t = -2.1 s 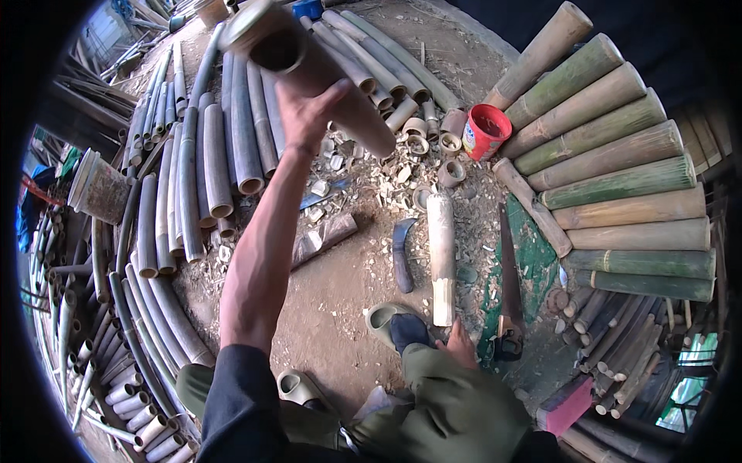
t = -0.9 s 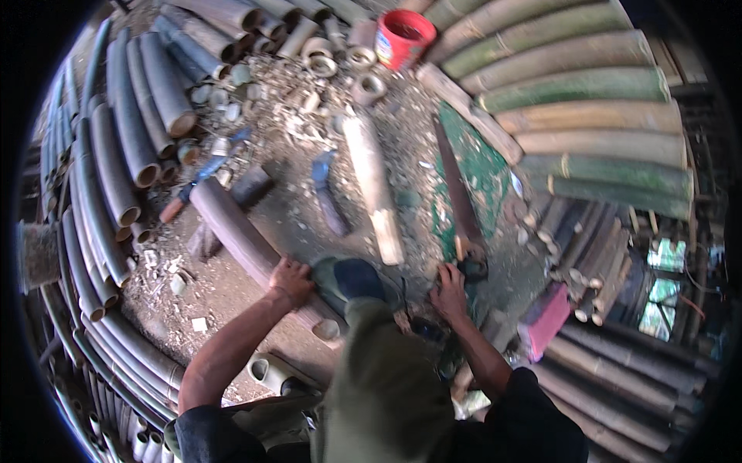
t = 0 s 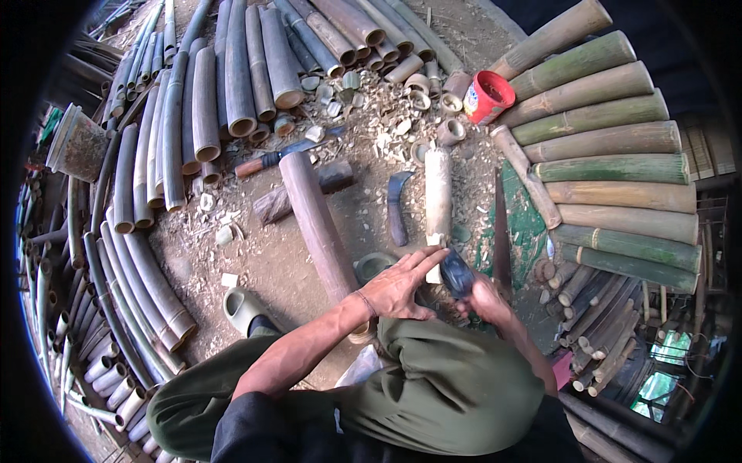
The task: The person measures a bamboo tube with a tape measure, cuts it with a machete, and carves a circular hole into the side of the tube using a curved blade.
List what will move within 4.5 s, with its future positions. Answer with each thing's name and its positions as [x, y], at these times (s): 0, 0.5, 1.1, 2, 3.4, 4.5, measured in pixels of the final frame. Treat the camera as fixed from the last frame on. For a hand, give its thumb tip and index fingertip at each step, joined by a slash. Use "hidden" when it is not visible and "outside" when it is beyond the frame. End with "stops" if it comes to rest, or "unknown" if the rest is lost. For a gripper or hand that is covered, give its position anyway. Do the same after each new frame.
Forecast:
blue and black tape measure: [456, 273] [345, 258] [318, 275] [318, 279] [314, 279] [228, 266]
short knife with curved blade: [395, 208] [395, 208] [395, 208] [390, 203] [415, 202] [396, 203]
left hand: [431, 308]/[446, 250] [345, 251]/[331, 240] [301, 244]/[305, 235] [297, 248]/[299, 246] [286, 248]/[276, 248] [337, 247]/[308, 250]
right hand: [468, 266]/[452, 289] [342, 230]/[344, 222] [360, 144]/[378, 145] [354, 193]/[351, 192] [376, 189]/[385, 175] [427, 273]/[446, 261]

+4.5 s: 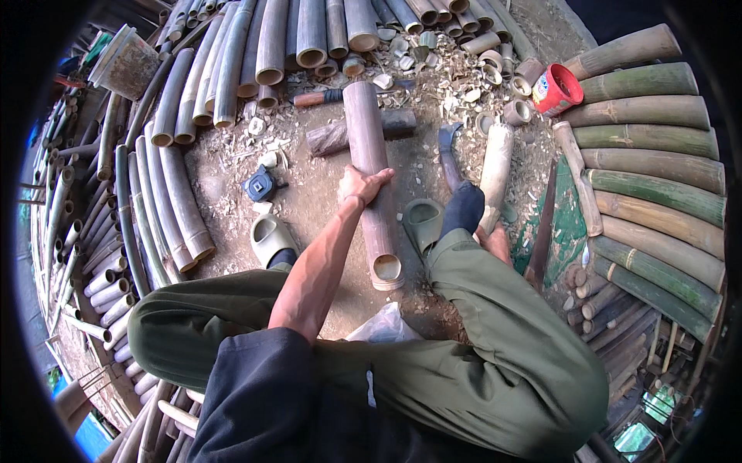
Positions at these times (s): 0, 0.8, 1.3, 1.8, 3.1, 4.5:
brown bamboo tube: [372, 185] [369, 152] stops
machete with wooden handle: [340, 95] [340, 90] [357, 56] hidden [440, 169] [425, 158]
long green bamboo tube with scarred node: [146, 226] [146, 226] hidden hidden [142, 251] [182, 134]
left hand: [392, 173]/[358, 175] [325, 89]/[313, 77] [319, 42]/[317, 35] [222, 83]/[219, 97] [169, 296]/[155, 295] [108, 321]/[94, 277]
right hand: [473, 227]/[493, 222] [462, 138]/[473, 108] [348, 58]/[355, 62] [539, 29]/[534, 31] [382, 221]/[400, 197] [218, 56]/[150, 23]

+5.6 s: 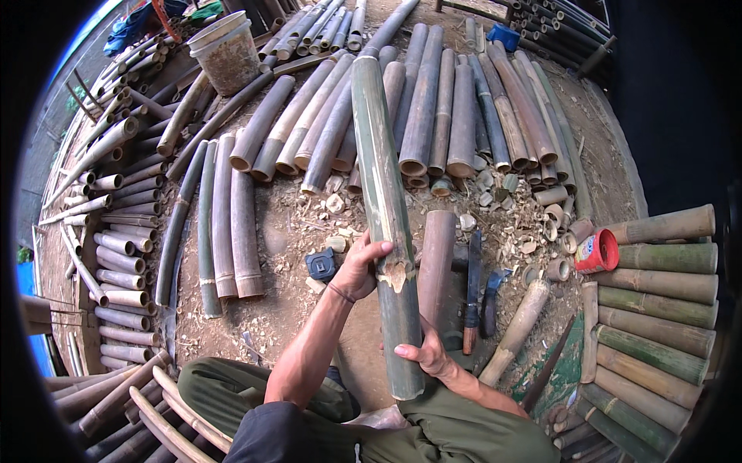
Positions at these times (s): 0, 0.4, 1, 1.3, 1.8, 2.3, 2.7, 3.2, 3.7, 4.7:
machete with wooden handle: [473, 292] [473, 292] [473, 292] [473, 292] [473, 292] [474, 279] [477, 292] [534, 290] [528, 286] [521, 285]
long green bamboo tube with scarred node: [387, 226] [449, 196] [464, 193] [484, 231] [464, 197] [474, 187] [400, 270] [386, 291] [381, 319] [373, 314]
left hand: [389, 245]/[401, 230] [426, 279]/[410, 234] [441, 299]/[405, 240] [404, 213]/[424, 223] [438, 215]/[428, 210] [431, 229]/[409, 205] [403, 276]/[391, 209] [409, 265]/[412, 202] [408, 292]/[417, 207] [418, 290]/[429, 216]
right hand: [400, 349]/[394, 316] [437, 304]/[440, 279] [464, 274]/[438, 272] [448, 299]/[423, 292] [407, 322]/[406, 296] [472, 307]/[490, 288] [486, 296]/[500, 280] [530, 285]/[530, 278] [522, 283]/[521, 282] [515, 288]/[516, 283]

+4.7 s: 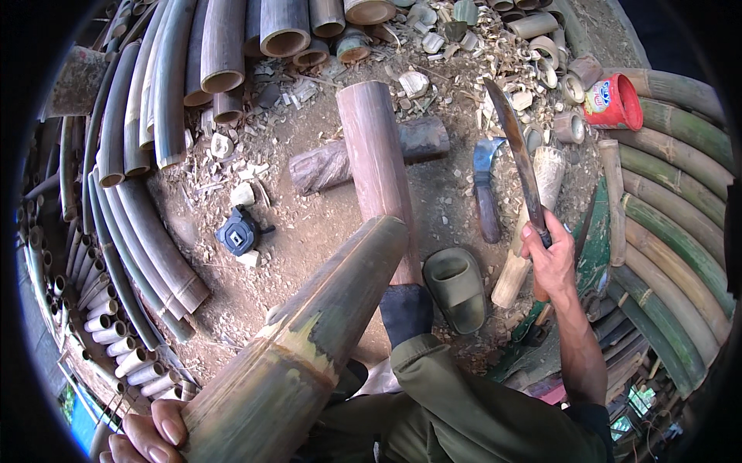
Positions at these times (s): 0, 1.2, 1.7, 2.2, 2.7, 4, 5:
brown bamboo tube: [378, 183] [378, 183] [378, 183] [378, 183] [378, 183] [378, 183] [396, 244]
blue and black tape measure: [239, 233] [239, 233] [239, 233] [251, 227] [375, 291] [350, 281] [305, 270]
machete with wooden handle: [529, 191] [485, 238] [577, 250] [556, 240] stops
long green bamboo tube with scarred node: [278, 376] [254, 376] [167, 243] [175, 239] stops
right hand: [525, 226]/[524, 211] [524, 261]/[529, 255] [573, 292]/[601, 267] [515, 273]/[535, 237] [384, 328]/[385, 305] [473, 223]/[498, 194] [510, 330]/[533, 315]

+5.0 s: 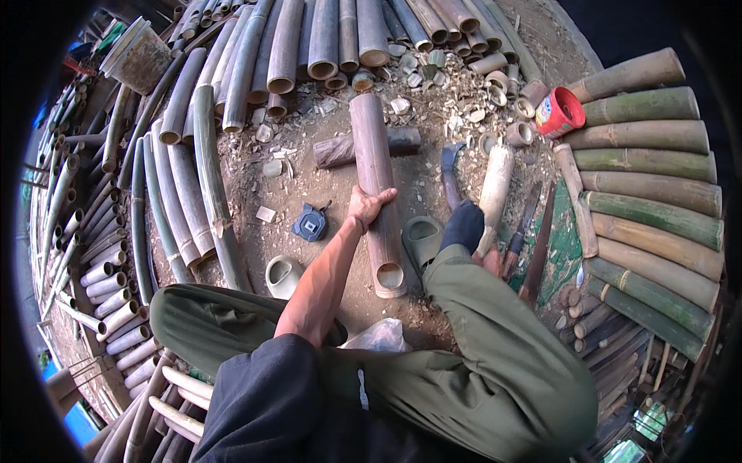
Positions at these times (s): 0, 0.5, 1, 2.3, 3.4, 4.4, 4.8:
brown bamboo tube: [377, 194] [378, 172] [375, 146] [362, 146] stops
machete with wooden handle: [521, 231] [521, 231] [521, 227] [316, 180] [316, 182] [331, 224] [323, 231]
pale wooden club mallet: [493, 199] [493, 199] [493, 199] [479, 122] [419, 99] [474, 141] [458, 150]
left hand: [394, 190]/[367, 187] [396, 186]/[372, 182] [415, 169]/[377, 147] [312, 145]/[287, 156] [308, 157]/[279, 169] [304, 206]/[297, 196] [298, 214]/[291, 206]
right hand: [464, 248]/[487, 245] [466, 244]/[489, 242] [515, 231]/[527, 232] [422, 123]/[442, 93] [401, 111]/[419, 75] [440, 149]/[452, 119] unknown

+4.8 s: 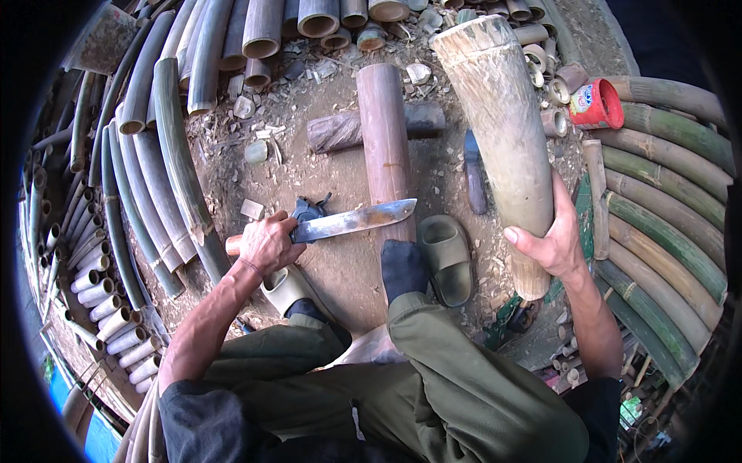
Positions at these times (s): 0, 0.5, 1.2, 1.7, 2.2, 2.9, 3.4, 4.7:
machete with wooden handle: [327, 227] [328, 226] [324, 216] [328, 212] [327, 201] [323, 193] [328, 187] [343, 123]
pale wooden club mallet: [509, 155] [477, 166] [422, 295] [466, 214] [423, 287] [404, 317] [436, 243] [542, 166]
left hand: [299, 247]/[288, 234] [299, 247]/[289, 233] [296, 232]/[287, 222] [300, 220]/[291, 210] [298, 217]/[287, 208] [298, 209]/[290, 199] [299, 201]/[292, 192] [326, 122]/[290, 133]

